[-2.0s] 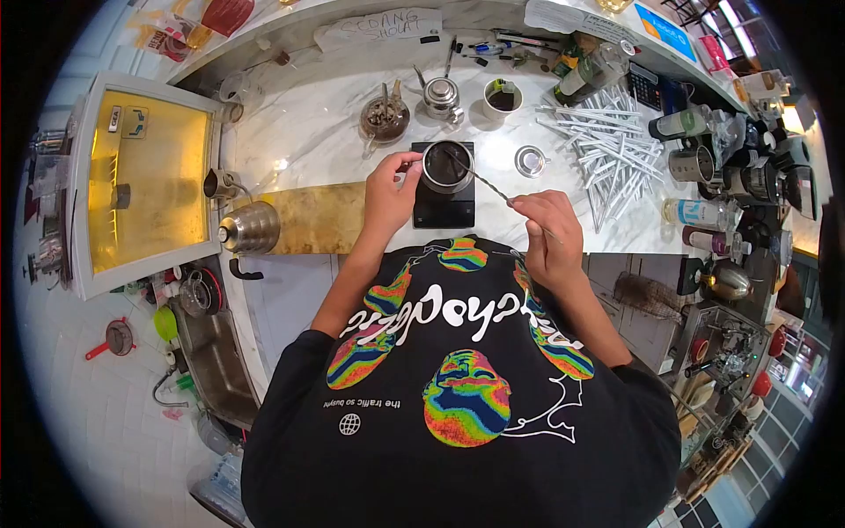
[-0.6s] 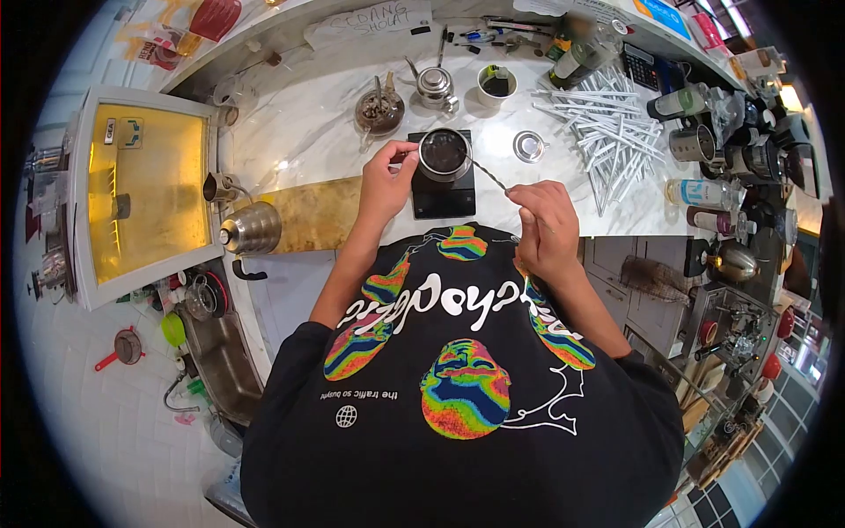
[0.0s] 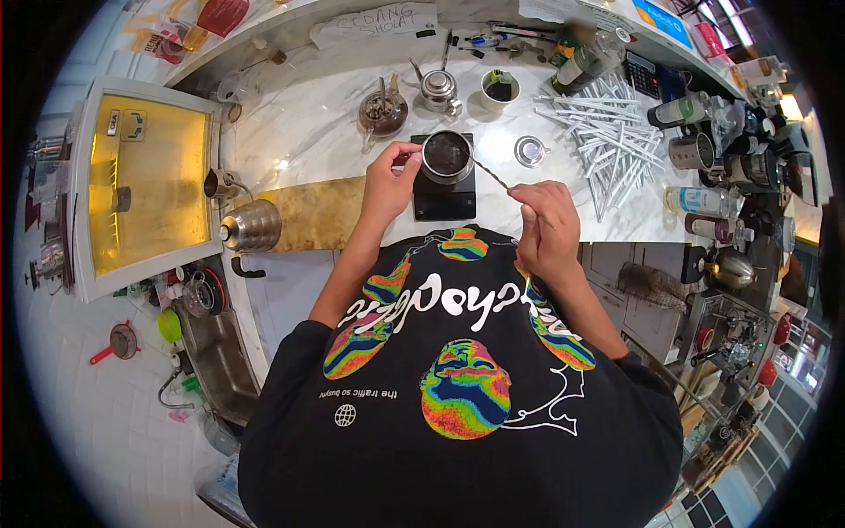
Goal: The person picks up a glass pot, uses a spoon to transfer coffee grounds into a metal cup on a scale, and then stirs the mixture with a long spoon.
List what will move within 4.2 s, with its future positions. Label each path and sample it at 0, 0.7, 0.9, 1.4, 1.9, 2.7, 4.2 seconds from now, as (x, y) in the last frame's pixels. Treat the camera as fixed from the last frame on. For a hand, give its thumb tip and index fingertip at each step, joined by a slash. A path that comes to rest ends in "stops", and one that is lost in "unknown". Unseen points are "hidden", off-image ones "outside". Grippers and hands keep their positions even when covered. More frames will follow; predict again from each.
right hand: (516, 202)/(516, 192) (515, 195)/(514, 188) (514, 191)/(513, 186) (520, 190)/(518, 184) (523, 191)/(513, 188) (515, 184)/(508, 183) (525, 193)/(517, 189)

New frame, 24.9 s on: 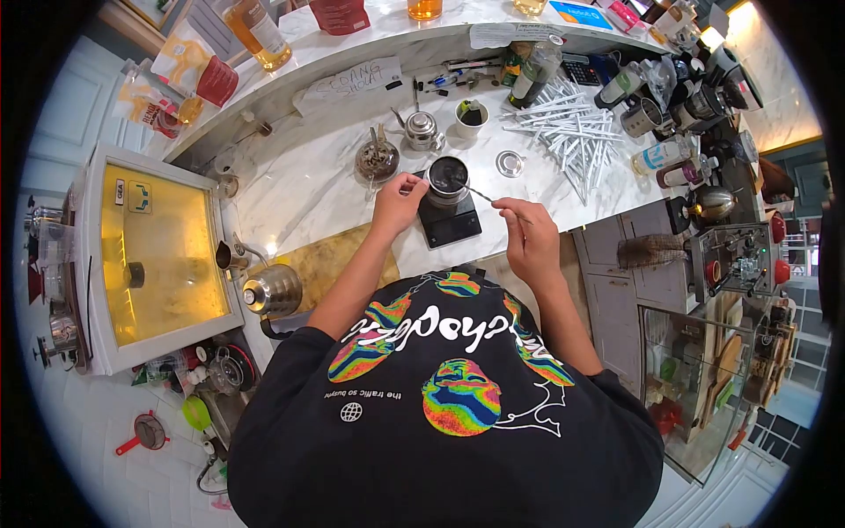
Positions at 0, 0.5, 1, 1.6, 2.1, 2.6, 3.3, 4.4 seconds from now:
right hand: (505, 211)/(501, 204) (513, 205)/(508, 198) (515, 210)/(509, 201) (512, 204)/(501, 196) (515, 207)/(510, 196) (513, 207)/(503, 199) (515, 206)/(508, 198) (523, 205)/(516, 195)

